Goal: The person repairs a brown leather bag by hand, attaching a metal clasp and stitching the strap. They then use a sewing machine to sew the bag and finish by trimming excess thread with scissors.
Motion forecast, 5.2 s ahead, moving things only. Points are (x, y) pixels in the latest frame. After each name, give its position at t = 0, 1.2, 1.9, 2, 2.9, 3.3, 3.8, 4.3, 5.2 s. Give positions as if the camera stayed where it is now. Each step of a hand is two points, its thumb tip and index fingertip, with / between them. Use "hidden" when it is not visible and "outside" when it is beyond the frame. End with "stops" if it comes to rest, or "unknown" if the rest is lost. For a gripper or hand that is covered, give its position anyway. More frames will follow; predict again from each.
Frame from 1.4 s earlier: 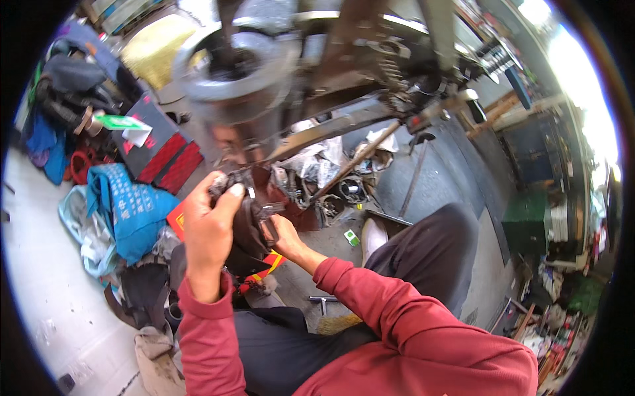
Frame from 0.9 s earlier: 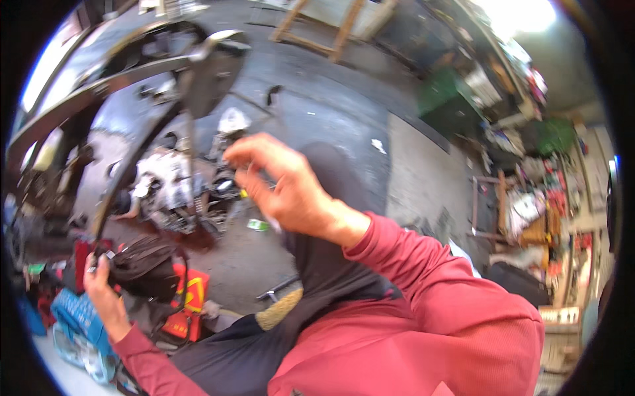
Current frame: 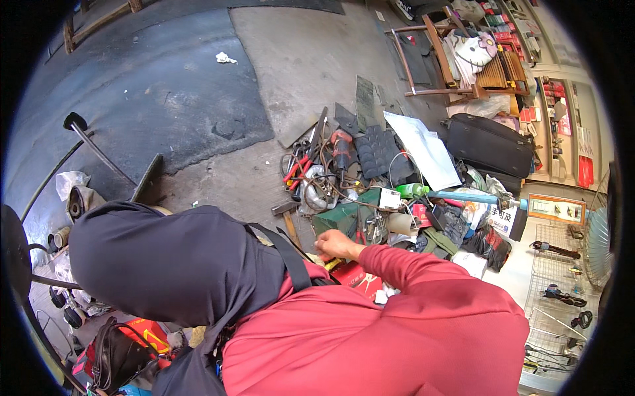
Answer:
brown leather bag: (119, 354) (119, 353) (119, 350) (119, 350) (123, 360) (140, 375) (132, 356) (147, 357) (133, 387)
left hand: (98, 387)/(89, 383) (104, 383)/(99, 374) (100, 382)/(94, 377) (99, 383)/(95, 376) (91, 359)/(90, 355) (85, 357)/(83, 352) (89, 370)/(88, 364) (91, 371)/(81, 365) (99, 373)/(94, 371)
right hand: (318, 244)/(320, 249) (283, 200)/(294, 206) (313, 226)/(315, 228) (313, 226)/(314, 227) (90, 147)/(85, 147) (128, 335)/(117, 330) (124, 320)/(113, 309) (99, 317)/(89, 305) (138, 363)/(128, 352)

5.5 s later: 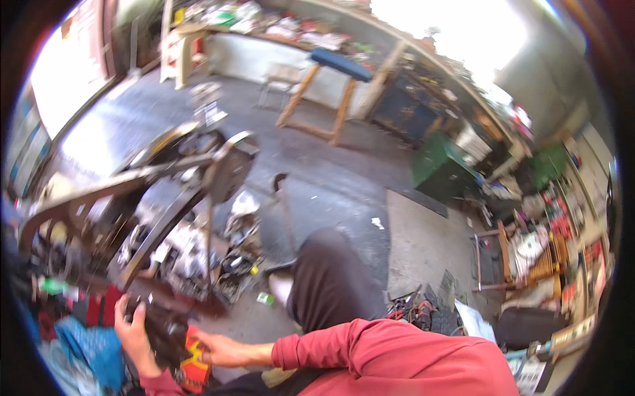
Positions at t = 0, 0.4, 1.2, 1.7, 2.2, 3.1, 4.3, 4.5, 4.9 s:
brown leather bag: (165, 333) (156, 316) hidden hidden hidden hidden (145, 341) stops
large metal scissors: hidden hidden hidden hidden outside outside (194, 319) (176, 311) (186, 304)
left hand: (139, 306)/(127, 295) (132, 306)/(116, 296) (183, 345)/(191, 345) (194, 273)/(195, 280) (194, 247)/(191, 251) (183, 242)/(185, 250) (166, 329)/(177, 329) (160, 337)/(171, 336) (145, 355)/(141, 351)
right hand: (202, 356)/(192, 337) (276, 318)/(262, 299) (289, 335)/(280, 329) (311, 325)/(304, 317) (406, 345)/(398, 344) outside (219, 332)/(216, 311) (203, 323)/(203, 302) (205, 307)/(215, 282)

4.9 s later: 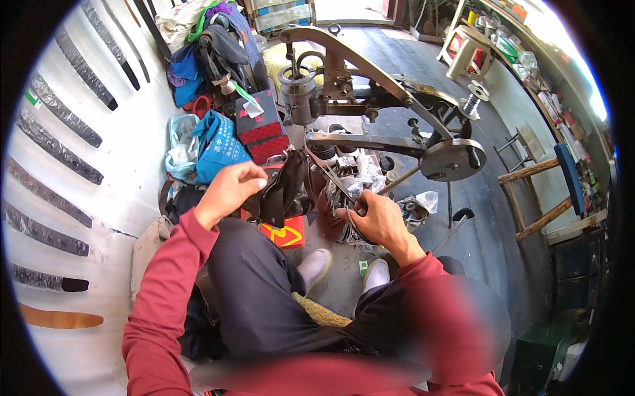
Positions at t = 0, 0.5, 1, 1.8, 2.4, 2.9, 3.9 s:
large metal scissors: (342, 190) (340, 182) (315, 165) (312, 163) (315, 167) (316, 167) (375, 254)
left hand: (264, 183)/(264, 179) (306, 168)/(306, 155) (291, 148)/(296, 151) (292, 151)/(297, 153) (290, 155)/(296, 156) (291, 157)/(296, 158) (281, 149)/(284, 152)
right hand: (341, 213)/(365, 210) (343, 211)/(367, 208) (327, 201)/(346, 190) (320, 194)/(336, 181) (316, 194)/(337, 187) (313, 194)/(336, 187) (368, 262)/(377, 270)

